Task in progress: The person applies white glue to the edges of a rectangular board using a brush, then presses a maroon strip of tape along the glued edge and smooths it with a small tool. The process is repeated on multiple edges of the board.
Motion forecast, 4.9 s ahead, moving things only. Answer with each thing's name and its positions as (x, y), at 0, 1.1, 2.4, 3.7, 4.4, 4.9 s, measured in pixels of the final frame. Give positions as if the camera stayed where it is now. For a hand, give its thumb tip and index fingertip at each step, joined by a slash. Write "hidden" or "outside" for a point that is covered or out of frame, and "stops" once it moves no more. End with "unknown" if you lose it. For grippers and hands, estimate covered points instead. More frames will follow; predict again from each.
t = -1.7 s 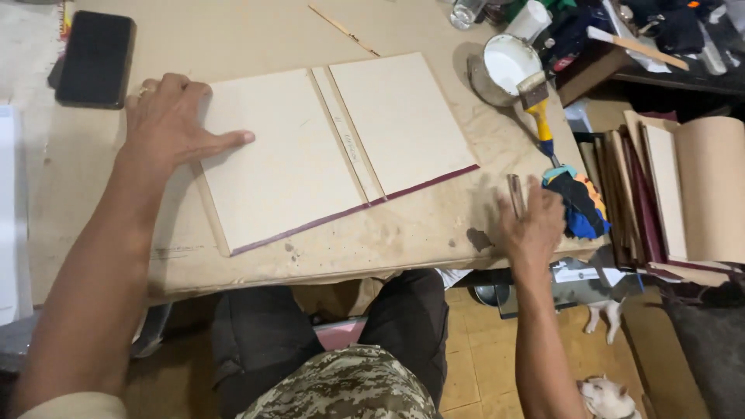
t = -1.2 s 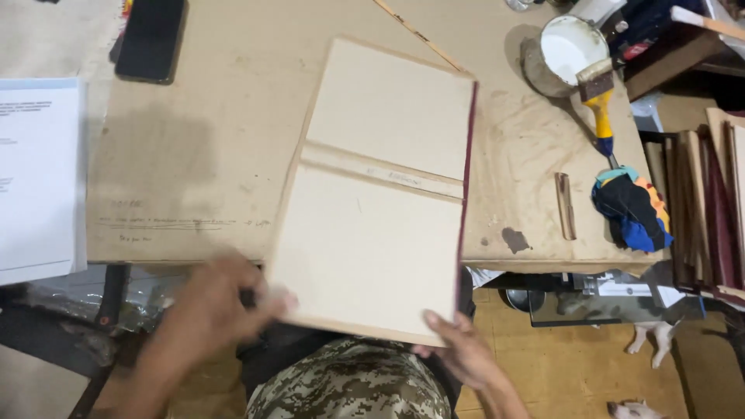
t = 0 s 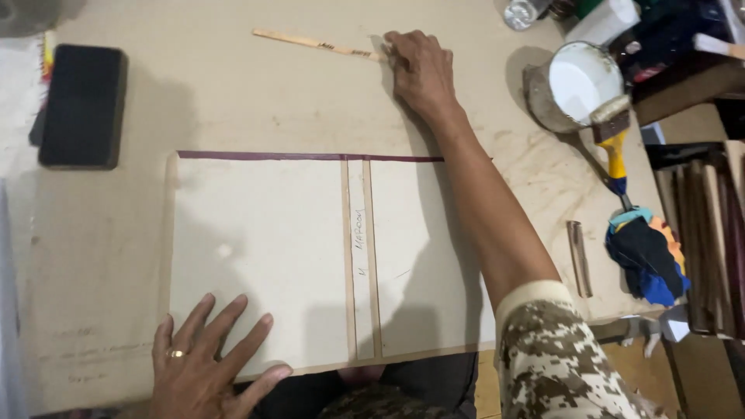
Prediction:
cream book cover board with maroon edges: (355, 258) (380, 273) (377, 273) (362, 283) (368, 286) (367, 288)
yellow and blue glue brush: (613, 144) outside outside (413, 418) outside outside
long thin wooden stick: (331, 49) hidden hidden hidden (326, 175) (326, 175)
left hand: (283, 375)/(268, 321) (317, 405)/(289, 351) (288, 363)/(287, 343) (250, 354)/(247, 331) (248, 341)/(253, 324) (247, 342)/(255, 323)
right hand: (403, 57)/(394, 48) (463, 417)/(459, 408) outside (385, 411)/(393, 404) outside outside

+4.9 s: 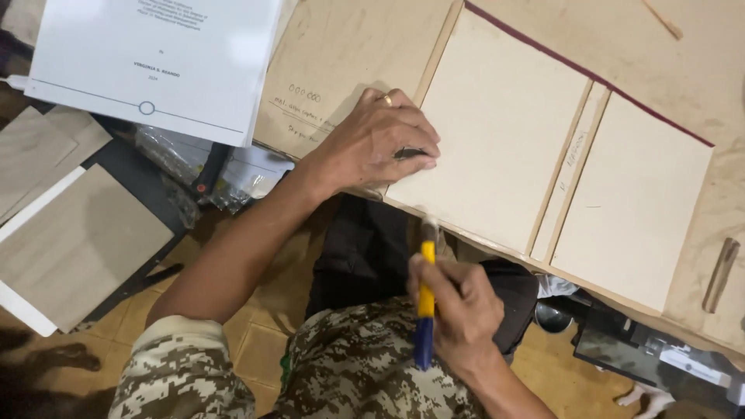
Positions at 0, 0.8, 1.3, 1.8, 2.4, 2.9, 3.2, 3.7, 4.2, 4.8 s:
yellow and blue glue brush: (427, 289) (566, 338) (631, 341) (590, 321) (609, 356) (684, 361) (705, 361) (588, 336) (637, 278) (568, 303)
left hand: (432, 167)/(435, 159) (480, 181)/(451, 172) (551, 228)/(557, 216) (559, 238)/(559, 212) (557, 243)/(557, 211) (559, 243)/(557, 213) (561, 245)/(559, 212) (552, 245)/(561, 209) (552, 208)/(547, 205) (552, 208)/(548, 203)
right hand: (406, 273)/(418, 262) (547, 311)/(533, 329) (615, 303)/(621, 309) (564, 301)/(560, 298) (605, 319)/(593, 338) (664, 334)/(674, 333) (688, 338)/(698, 340) (572, 308)/(569, 309) (608, 261)/(608, 256) (528, 287)/(539, 289)

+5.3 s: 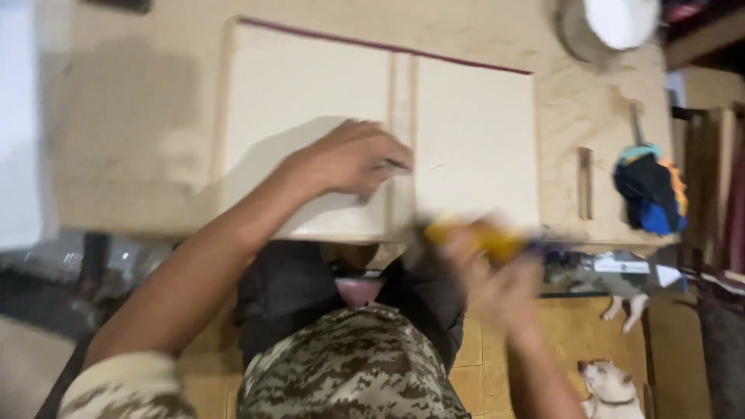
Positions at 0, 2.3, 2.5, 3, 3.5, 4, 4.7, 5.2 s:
cream book cover board with maroon edges: (396, 142) (356, 88) (357, 118) (362, 98) (362, 98) (372, 82) (366, 86) (368, 79)
yellow and blue glue brush: (483, 240) (637, 83) stops
small brown smoothing tool: (584, 183) (584, 183) (584, 183) (582, 167) (533, 205) (506, 171) (536, 146) (455, 182)
right hand: (462, 241)/(454, 236) (536, 137)/(531, 146) (497, 127)/(507, 146) (573, 170)/(589, 156) (525, 208)/(526, 193) (503, 179)/(503, 172) (529, 155)/(527, 159) (465, 186)/(475, 197)

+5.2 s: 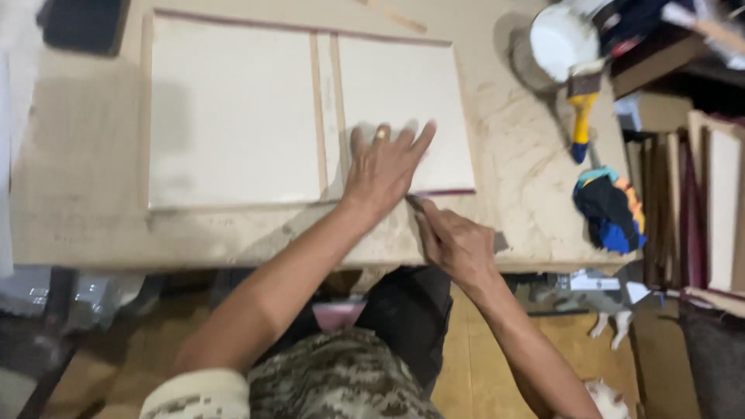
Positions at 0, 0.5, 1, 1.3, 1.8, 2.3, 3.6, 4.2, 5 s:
small brown smoothing tool: (418, 207) (406, 196) (439, 173) (421, 175) (434, 173) (375, 204) (397, 171) (376, 168) (359, 165)
left hand: (416, 156)/(430, 132) (384, 194)/(388, 160) (376, 183)/(379, 150) (378, 167)/(384, 137) (355, 214)/(347, 157) (349, 189)/(357, 160) (334, 186)/(343, 157) (315, 172)/(320, 155) (293, 199)/(304, 166)
right hand: (427, 210)/(438, 220) (413, 206)/(415, 197) (434, 187)/(433, 176) (419, 193)/(419, 182) (421, 195)/(421, 186) (383, 212)/(382, 203) (389, 192)/(390, 176) (369, 186)/(368, 177) (354, 193)/(353, 179)

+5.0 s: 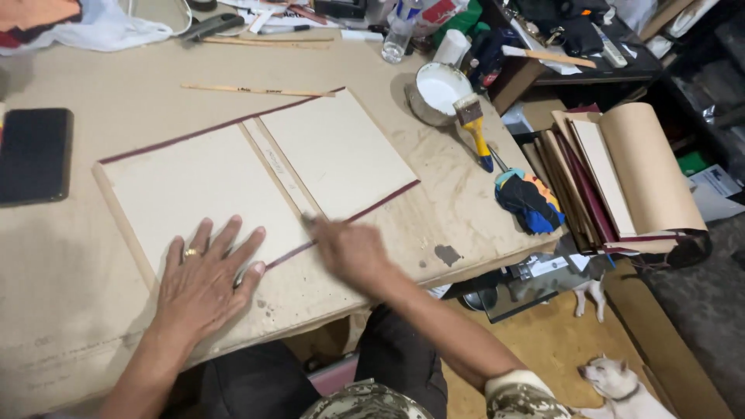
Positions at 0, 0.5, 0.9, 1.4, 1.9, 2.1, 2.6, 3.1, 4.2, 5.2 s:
cream book cover board with maroon edges: (275, 182) (280, 174) (281, 172) (283, 175) (280, 175) (285, 175) (284, 178) (282, 177) (283, 178) (290, 170)
small brown smoothing tool: (310, 222) (278, 265) (279, 249) (299, 225) (304, 224) (261, 256) (305, 216) (285, 224) (330, 211) (352, 218)
left hand: (261, 268)/(264, 237) (248, 255)/(259, 230) (240, 251)/(243, 228) (231, 280)/(232, 244) (220, 294)/(207, 253) (232, 287)/(228, 250) (208, 300)/(206, 256) (198, 297)/(205, 258) (207, 297)/(207, 258) (327, 258)/(333, 232)
right hand: (314, 247)/(310, 236) (291, 275)/(286, 263) (295, 270)/(286, 253) (300, 244)/(295, 236) (307, 241)/(307, 229) (267, 269)/(272, 260) (298, 233)/(297, 222) (282, 250)/(288, 238) (334, 225)/(333, 213) (352, 231)/(351, 216)

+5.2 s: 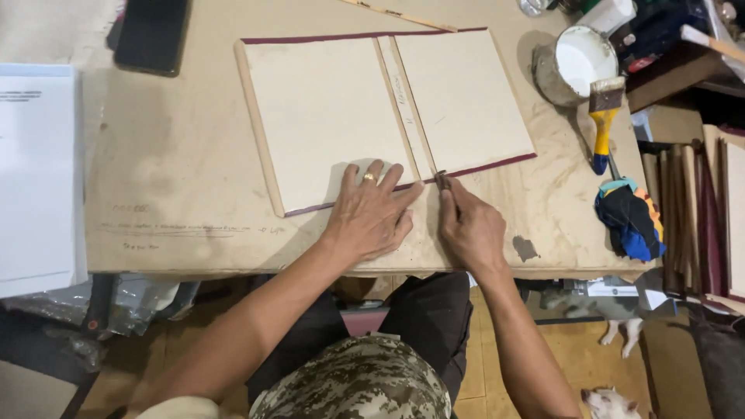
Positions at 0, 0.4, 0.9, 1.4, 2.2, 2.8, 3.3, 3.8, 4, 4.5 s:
cream book cover board with maroon edges: (398, 112) (402, 110) (404, 111) (407, 111) (396, 116) (431, 203) (419, 206) (415, 186) (387, 136) (390, 147)
small brown smoothing tool: (442, 183) (433, 140) (541, 154) (530, 156) (474, 203) (515, 270) (485, 276) (482, 248) (452, 195) (488, 216)
left hand: (406, 216)/(417, 191) (412, 216)/(420, 187) (433, 210)/(434, 186) (433, 211)/(432, 184) (316, 107)/(279, 62) (352, 269)/(327, 218) (336, 143)/(340, 150) (348, 56)/(353, 31) (304, 128)/(295, 100) (337, 220)/(318, 172)
right hand: (439, 196)/(439, 180) (442, 156)/(440, 138) (538, 162)/(534, 159) (516, 166)/(513, 162) (473, 211)/(470, 200) (515, 280)/(503, 265) (492, 290)/(480, 281) (488, 255)/(478, 250) (455, 205)/(448, 205) (487, 203)/(482, 194)

